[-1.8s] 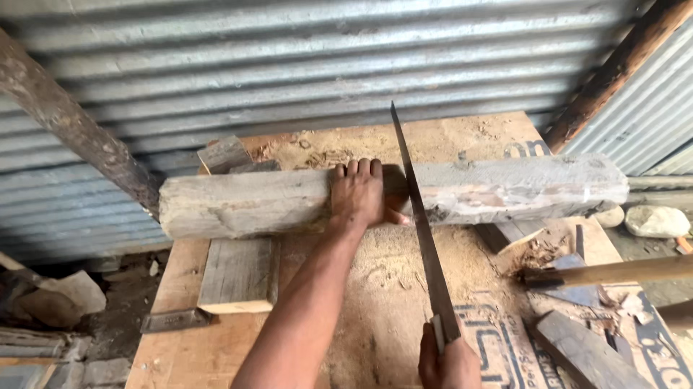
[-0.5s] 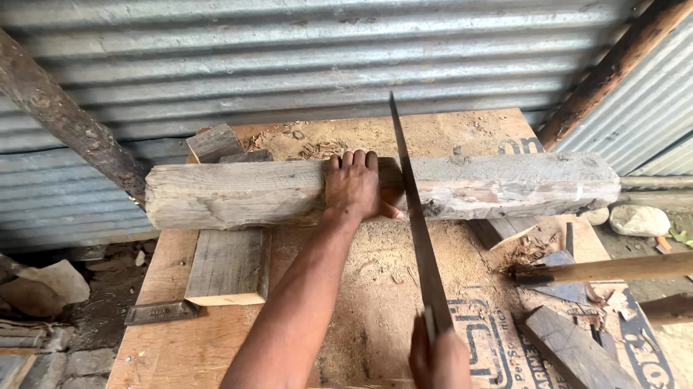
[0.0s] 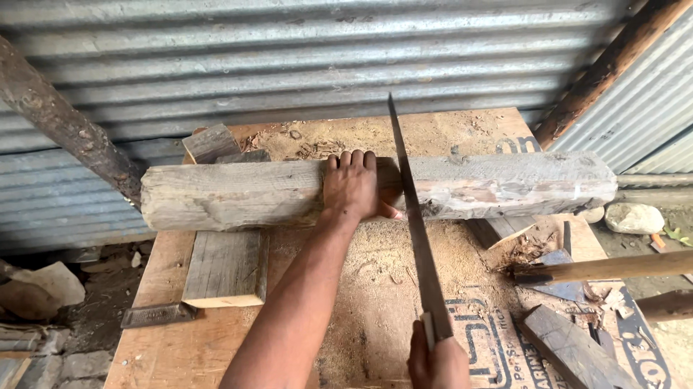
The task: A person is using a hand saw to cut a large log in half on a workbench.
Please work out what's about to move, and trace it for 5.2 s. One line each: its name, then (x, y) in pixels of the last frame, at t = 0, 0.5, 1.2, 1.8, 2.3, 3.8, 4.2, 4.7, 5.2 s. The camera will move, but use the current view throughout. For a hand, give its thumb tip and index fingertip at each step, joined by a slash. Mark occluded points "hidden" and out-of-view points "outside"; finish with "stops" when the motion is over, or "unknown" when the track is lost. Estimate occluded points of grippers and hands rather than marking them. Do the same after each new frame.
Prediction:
hand saw: (420, 233) (415, 220) (422, 238) (417, 217) (421, 229) (415, 225) (408, 177) stops
left hand: (397, 219)/(369, 158) (381, 204)/(369, 152) (399, 218)/(369, 155) (404, 216)/(370, 151) (404, 219)/(372, 157) (390, 212)/(369, 162) (399, 219)/(369, 150) stops
right hand: (417, 325)/(419, 345) (417, 318)/(431, 301) (421, 327)/(430, 326) (416, 306)/(427, 321) (421, 321)/(433, 313) (416, 315)/(430, 297) (411, 259)/(419, 254) (412, 266)/(419, 254) (412, 267)/(422, 254)

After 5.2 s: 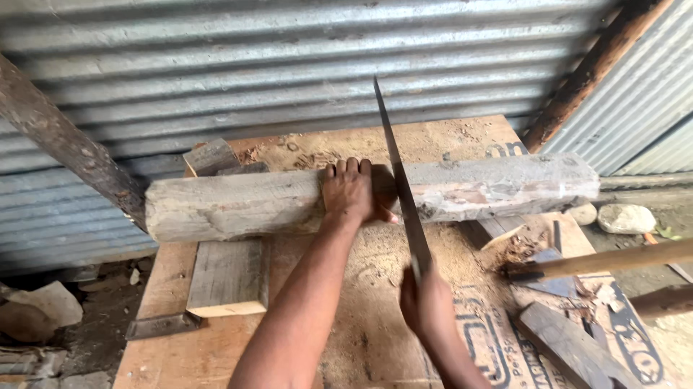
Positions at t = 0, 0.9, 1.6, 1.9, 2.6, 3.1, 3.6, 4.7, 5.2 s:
hand saw: (402, 188) (422, 252) (406, 201) (413, 234) (413, 223) (414, 230) (415, 239) (414, 232) (404, 193)
left hand: (398, 225)/(363, 164) (400, 223)/(368, 166) (397, 225)/(365, 163) (380, 211)/(365, 168) (394, 221)/(367, 162) (397, 223)/(366, 160) (396, 222)/(366, 160) (394, 219)/(366, 166) (395, 225)/(366, 158)
right hand: (410, 270)/(419, 257) (421, 337)/(432, 372) (412, 284)/(424, 272) (418, 326)/(433, 311) (419, 319)/(425, 316) (419, 328)/(431, 319) (419, 332)/(427, 350) (414, 322)/(420, 319) (409, 270)/(418, 252)

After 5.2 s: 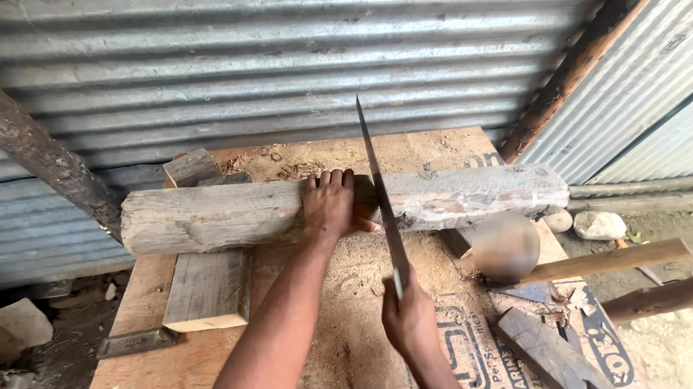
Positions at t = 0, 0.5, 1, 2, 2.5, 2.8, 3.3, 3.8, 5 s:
hand saw: (383, 203) (384, 202) (384, 210) (393, 232) (393, 238) (393, 233) (391, 225) (388, 219) (396, 246)
right hand: (389, 279)/(398, 262) (391, 279)/(393, 275) (387, 292)/(393, 282) (396, 321)/(406, 324) (396, 326)/(408, 324) (397, 323)/(409, 311) (397, 317)/(408, 299) (395, 307)/(402, 308) (406, 339)/(420, 327)

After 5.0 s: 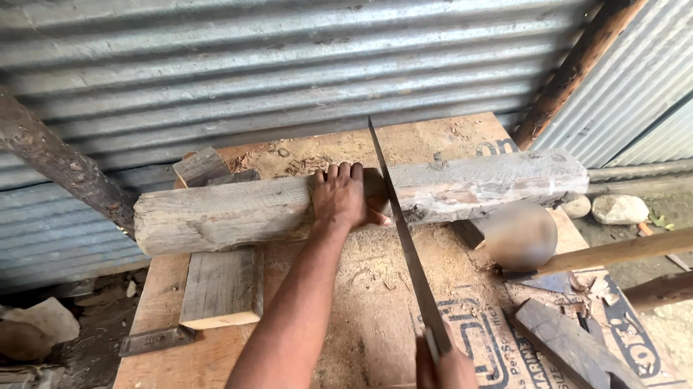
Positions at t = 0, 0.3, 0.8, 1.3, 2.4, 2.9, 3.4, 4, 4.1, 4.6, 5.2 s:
hand saw: (406, 240) (394, 196) (395, 196) (400, 211) (397, 207) (399, 222) (403, 230) (400, 224) (393, 202) (396, 209) (394, 200)
left hand: (390, 226)/(356, 166) (383, 226)/(354, 172) (383, 221)/(355, 165) (384, 222)/(356, 167) (371, 215)/(355, 169) (382, 223)/(355, 170) (381, 220)/(354, 164) (377, 219)/(354, 166) (368, 215)/(355, 169) (367, 213)/(355, 167) (376, 218)/(356, 166)
right hand: (419, 335)/(433, 321) (402, 278)/(410, 279) (403, 278)/(413, 281) (410, 292)/(417, 290) (410, 297)/(418, 285) (410, 316)/(417, 301) (411, 324)/(422, 333) (410, 314)/(417, 307) (406, 290)/(411, 282) (406, 300)/(413, 296) (405, 285)/(413, 278)

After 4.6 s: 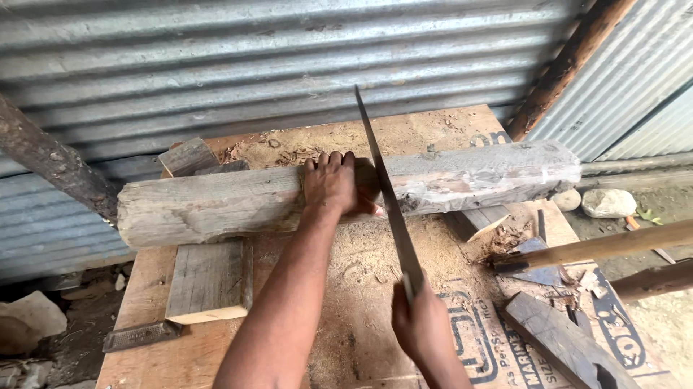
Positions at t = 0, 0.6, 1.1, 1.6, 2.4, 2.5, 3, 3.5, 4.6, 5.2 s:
hand saw: (390, 201) (388, 192) (390, 201) (401, 229) (404, 243) (391, 198) (394, 213) (405, 242) hidden (403, 242)
left hand: (360, 205)/(348, 158) (369, 210)/(349, 157) (380, 219)/(347, 154) stops
right hand: (399, 293)/(406, 289) (398, 278)/(406, 271) (398, 287)/(410, 279) (409, 324)/(423, 321) (411, 342)/(424, 331) (400, 288)/(412, 279) (406, 301)/(416, 294) (412, 333)/(428, 343) unknown

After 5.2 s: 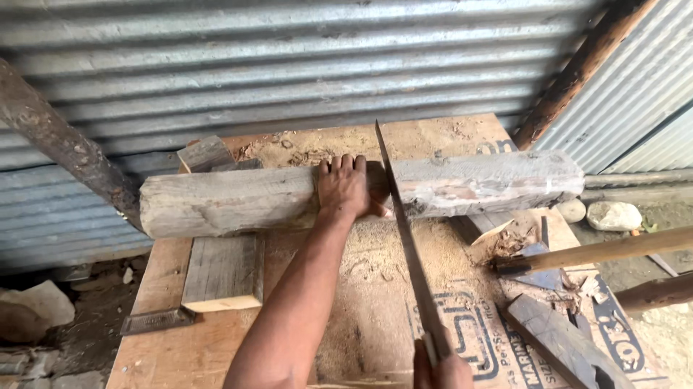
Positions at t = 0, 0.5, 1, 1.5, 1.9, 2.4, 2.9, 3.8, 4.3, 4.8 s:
hand saw: (409, 244) (411, 252) (404, 242) (404, 223) (399, 215) (398, 204) (387, 170) (391, 171) (388, 176) (391, 179)
left hand: (388, 217)/(358, 156) (390, 219)/(359, 155) (388, 219)/(357, 160) (387, 219)/(358, 159) (386, 220)/(356, 158) (387, 220)/(356, 158) (387, 223)/(356, 164) stops
right hand: (417, 341)/(434, 332) (414, 344)/(431, 329) (411, 340)/(420, 319) (406, 312)/(413, 314) (403, 301)/(412, 299) (402, 287)/(407, 279) (389, 251)/(387, 247) (395, 252)/(389, 254) (401, 267)/(398, 243) (397, 257)/(394, 257)

